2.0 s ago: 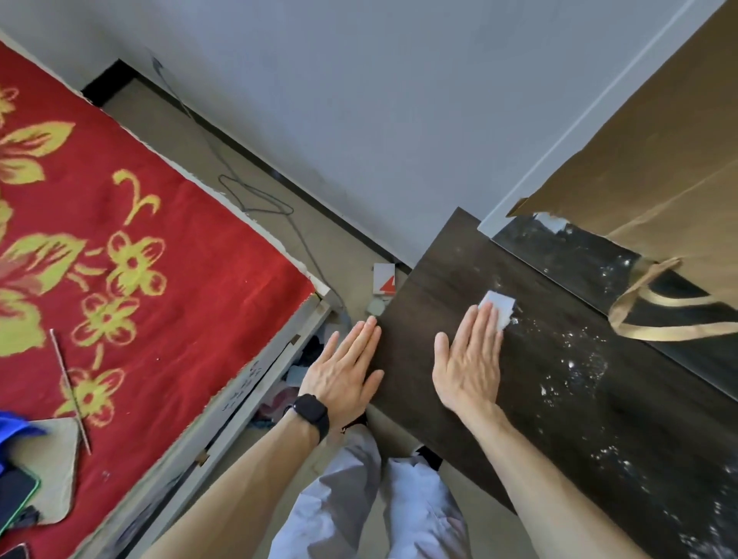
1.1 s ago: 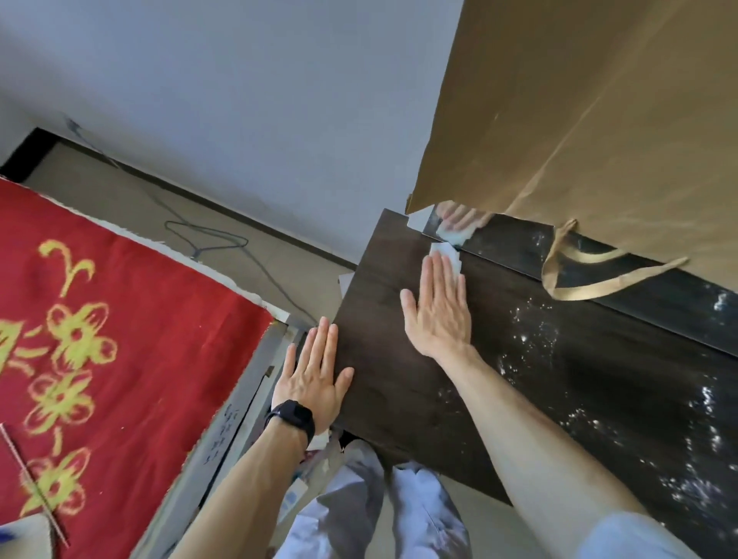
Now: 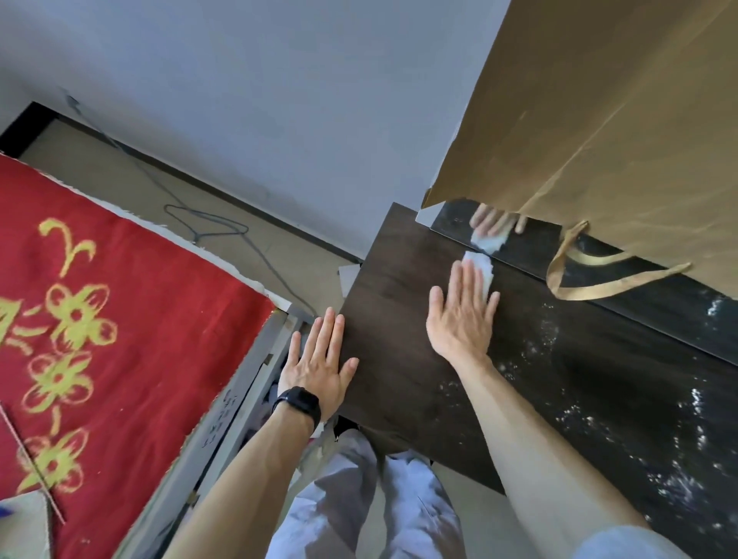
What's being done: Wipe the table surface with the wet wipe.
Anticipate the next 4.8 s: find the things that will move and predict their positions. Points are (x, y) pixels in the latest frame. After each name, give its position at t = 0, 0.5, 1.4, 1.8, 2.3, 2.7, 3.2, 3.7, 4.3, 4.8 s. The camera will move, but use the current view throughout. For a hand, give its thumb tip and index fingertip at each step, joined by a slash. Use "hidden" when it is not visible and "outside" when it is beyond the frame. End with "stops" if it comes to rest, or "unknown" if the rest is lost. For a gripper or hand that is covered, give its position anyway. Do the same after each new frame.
white folded wet wipe: (477, 269) (461, 337) (410, 376) (465, 390) (459, 368) (559, 382) (549, 354) (567, 323) (521, 314) (573, 373)
left hand: (353, 352)/(336, 313) (353, 353)/(337, 314) (353, 356)/(337, 316) (370, 365)/(367, 323) (405, 363)/(396, 322) stops
right hand: (441, 290)/(465, 266) (426, 370)/(449, 338) (379, 419)/(397, 381) (423, 422)/(450, 391) (421, 410)/(444, 374) (502, 392)/(545, 381) (499, 373)/(541, 358) (521, 336)/(560, 325) (482, 340)/(517, 319) (526, 387)/(568, 377)

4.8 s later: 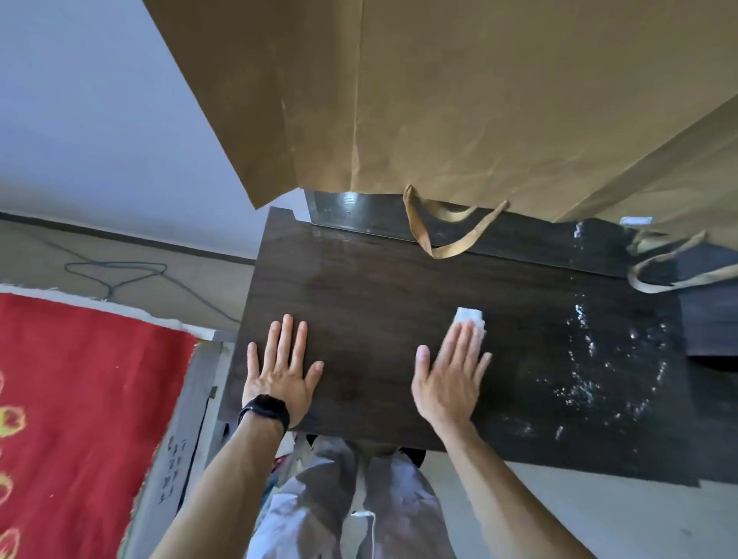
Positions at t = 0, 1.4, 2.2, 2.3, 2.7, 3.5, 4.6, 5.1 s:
white folded wet wipe: (468, 320) (597, 367) (563, 301) (596, 302) (591, 282) (601, 284) (674, 333) (672, 390)
left hand: (315, 356)/(294, 321) (433, 403)/(409, 369) (431, 401)/(408, 369) (432, 402)/(409, 370) (460, 372)/(433, 336) (503, 335)/(489, 299) (531, 380)/(503, 344) (530, 378)/(504, 342)
right hand: (431, 345)/(467, 326) (563, 395)/(588, 372) (543, 338)/(555, 306) (567, 328)/(590, 308) (563, 306)/(585, 284) (580, 318)/(597, 290) (631, 344)/(661, 338) (641, 419)/(663, 397)

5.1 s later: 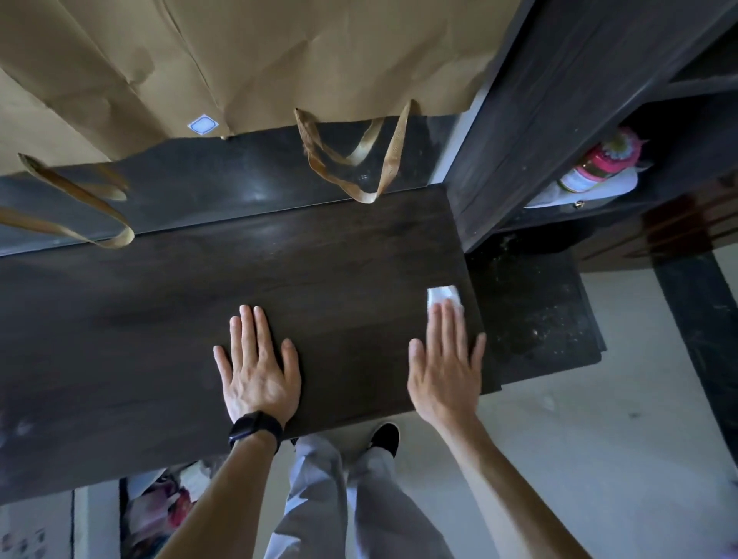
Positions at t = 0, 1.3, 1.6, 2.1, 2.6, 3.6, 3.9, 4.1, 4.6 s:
white folded wet wipe: (444, 299) (439, 196) (441, 185) (342, 325) (441, 270) (397, 315) (165, 388) (201, 334) (314, 362)
left hand: (282, 342)/(252, 312) (282, 343)/(250, 312) (285, 343)/(252, 312) (281, 343)/(250, 312) (275, 348)/(249, 315) (165, 424)/(147, 385) (135, 483)/(124, 438) (137, 481)/(121, 438) (204, 466)/(185, 423)
right hand: (418, 342)/(441, 309) (397, 224)/(441, 203) (398, 209)/(443, 190) (326, 378)/(337, 333) (400, 294)/(438, 276) (367, 345)/(400, 318) (166, 449)/(167, 400) (200, 390)/(206, 346) (304, 420)/(313, 372)

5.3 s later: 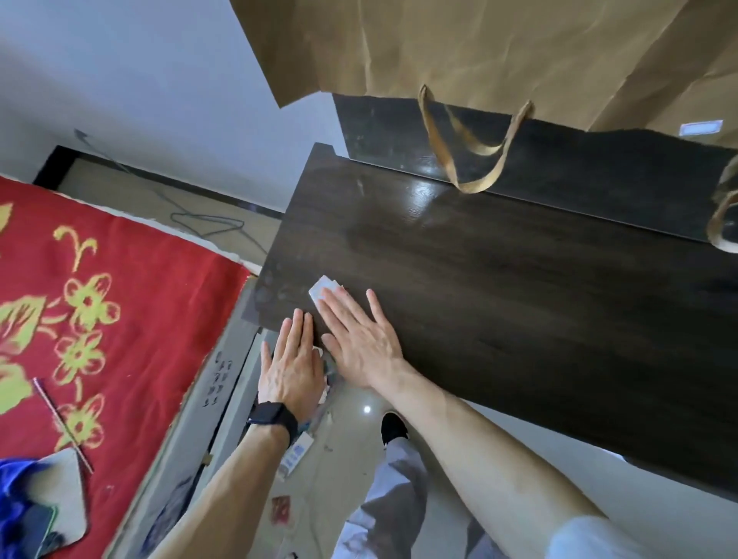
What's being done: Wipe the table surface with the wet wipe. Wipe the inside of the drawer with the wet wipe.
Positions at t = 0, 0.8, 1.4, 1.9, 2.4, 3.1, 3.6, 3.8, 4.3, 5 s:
white folded wet wipe: (325, 290) (737, 405) outside outside (689, 419) outside (699, 435) (704, 433) outside (715, 438)
left hand: (312, 349)/(301, 314) (555, 432)/(553, 394) outside outside outside outside outside outside outside outside
right hand: (329, 332)/(327, 296) (680, 426)/(725, 406) outside outside/(734, 458) (687, 473)/(690, 427) outside (698, 478)/(698, 440) (706, 468)/(708, 427) outside (707, 486)/(714, 450)

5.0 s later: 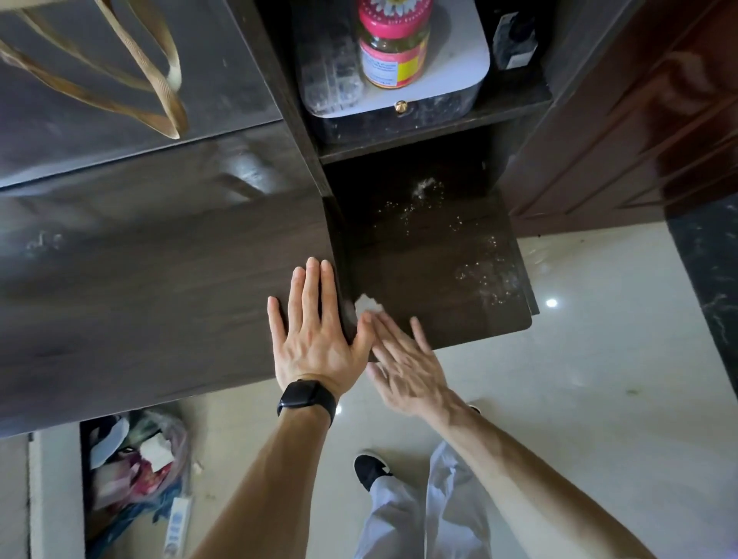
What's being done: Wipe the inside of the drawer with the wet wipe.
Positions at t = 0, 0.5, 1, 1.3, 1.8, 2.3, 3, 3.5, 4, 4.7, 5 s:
white folded wet wipe: (369, 308) (415, 269) (402, 269) (354, 202) (473, 183) (373, 235) (414, 149) (450, 267) (478, 208) (485, 243) (519, 279)
right hand: (375, 357)/(375, 319) (405, 320)/(419, 284) (404, 321)/(406, 282) (353, 249)/(356, 209) (427, 214)/(470, 197) (374, 283)/(378, 241) (393, 189)/(416, 161) (416, 312)/(450, 282) (447, 245)/(480, 219) (446, 280)/(483, 255) (474, 310)/(516, 290)

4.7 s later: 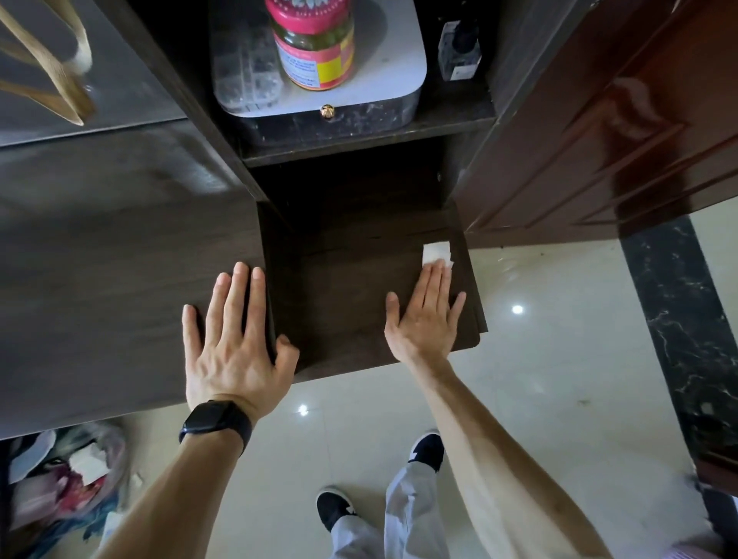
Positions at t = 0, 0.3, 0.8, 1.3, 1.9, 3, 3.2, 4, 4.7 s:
white folded wet wipe: (437, 256) (469, 294) (466, 298) (462, 213) (428, 242) (473, 353) (464, 283) (455, 281) (470, 330)
left hand: (280, 337)/(251, 271) (281, 338)/(253, 271) (280, 339)/(251, 272) (289, 322)/(260, 254) (278, 340)/(251, 275) (277, 338)/(249, 272) stops
right hand: (396, 292)/(434, 267) (422, 325)/(466, 305) (442, 348)/(469, 309) (434, 259)/(466, 227) (402, 284)/(430, 252) (468, 335)/(466, 324) (457, 266)/(455, 263) (455, 254)/(456, 253) (468, 302)/(465, 302)

